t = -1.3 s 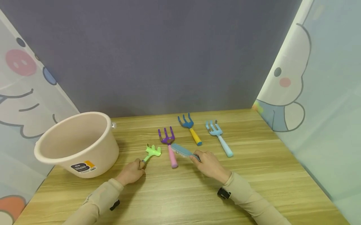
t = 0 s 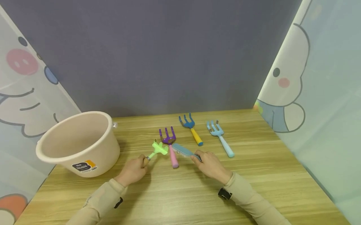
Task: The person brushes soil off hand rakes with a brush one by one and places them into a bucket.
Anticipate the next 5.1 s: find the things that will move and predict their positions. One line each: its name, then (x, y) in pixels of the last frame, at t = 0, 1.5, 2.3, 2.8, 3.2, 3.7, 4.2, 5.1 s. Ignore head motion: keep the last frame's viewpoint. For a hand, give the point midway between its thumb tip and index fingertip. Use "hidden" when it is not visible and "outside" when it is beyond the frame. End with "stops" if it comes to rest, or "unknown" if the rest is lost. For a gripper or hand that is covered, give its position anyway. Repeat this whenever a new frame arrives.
green hand rake with wooden handle: (155, 153) (172, 161) stops
light blue scrub brush: (186, 152) (178, 148) (182, 144) (177, 152) (179, 146) (177, 151) (180, 147) (179, 151)
left hand: (143, 168) (157, 176) (158, 176) (159, 177) stops
right hand: (192, 161) (185, 157) (189, 153) (185, 159) (187, 153) (184, 157) (186, 152) (185, 156)

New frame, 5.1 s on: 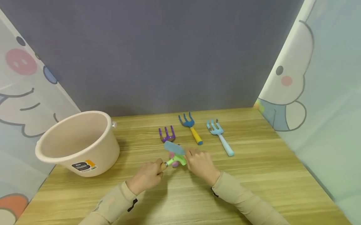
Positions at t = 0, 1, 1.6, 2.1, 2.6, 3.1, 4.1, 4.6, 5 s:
green hand rake with wooden handle: (173, 160) (172, 159) (171, 159) (170, 158) (165, 152) (162, 148) (163, 145) (167, 148) (167, 148)
light blue scrub brush: (178, 150) (182, 141) (184, 138) (187, 137) (189, 136) (188, 137) (186, 137) (180, 137) (176, 139)
left hand: (160, 175) (157, 176) (157, 176) (156, 174) (155, 172) (155, 169) (157, 168) (160, 173) (160, 174)
right hand: (184, 155) (187, 148) (189, 146) (192, 148) (195, 149) (195, 149) (192, 151) (188, 150) (184, 154)

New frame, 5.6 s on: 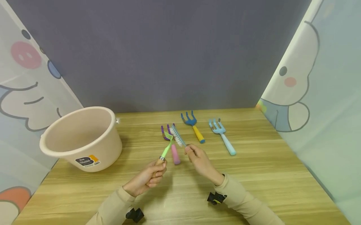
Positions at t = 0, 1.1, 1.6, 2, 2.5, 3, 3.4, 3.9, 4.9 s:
green hand rake with wooden handle: (169, 146) (169, 146) (171, 147) (171, 146) (170, 145) (180, 159) (169, 146) (165, 147) (106, 132)
light blue scrub brush: (178, 138) (179, 139) (179, 137) (179, 136) (178, 137) (169, 136) (184, 130) (188, 133) (192, 133)
left hand: (164, 169) (164, 170) (167, 171) (168, 169) (169, 168) (178, 175) (165, 171) (161, 171) (101, 155)
right hand: (185, 153) (185, 155) (184, 152) (182, 153) (179, 155) (178, 150) (189, 144) (194, 146) (199, 148)

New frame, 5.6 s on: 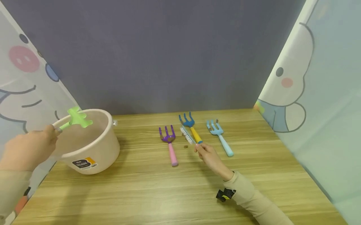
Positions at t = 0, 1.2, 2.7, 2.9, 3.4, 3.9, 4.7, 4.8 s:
green hand rake with wooden handle: (71, 122) hidden (94, 137) stops
light blue scrub brush: (188, 137) (188, 140) (187, 142) stops
right hand: (196, 151) (195, 154) (194, 156) stops

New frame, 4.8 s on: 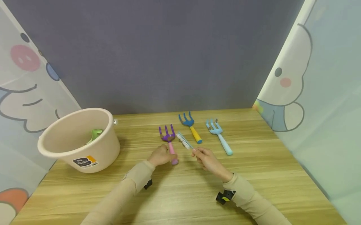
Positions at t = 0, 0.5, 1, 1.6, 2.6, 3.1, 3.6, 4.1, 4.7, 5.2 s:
light blue scrub brush: (185, 142) (184, 141) (183, 142) (183, 142) (185, 141) (186, 139) (184, 137) (185, 134) (184, 134) (182, 138)
purple hand rake with pink handle: (170, 143) (170, 143) (169, 142) (166, 139) (167, 135) (167, 139) (171, 145) (173, 147) stops
left hand: (172, 157) (172, 156) (168, 154) (166, 151) (163, 145) (163, 150) (166, 158) (167, 161) stops
right hand: (193, 155) (191, 155) (191, 155) (191, 157) (193, 154) (192, 152) (191, 149) (190, 146) (189, 145) (188, 150)

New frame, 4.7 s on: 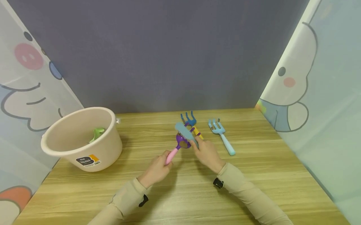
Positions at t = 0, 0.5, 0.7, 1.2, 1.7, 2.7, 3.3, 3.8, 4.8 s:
light blue scrub brush: (187, 134) (185, 137) (184, 140) (183, 141) (188, 133) (184, 139) (181, 143) (180, 142) (188, 134)
right hand: (192, 145) (191, 150) (189, 151) (188, 151) (193, 145) (190, 151) (185, 152) (186, 152) (193, 145)

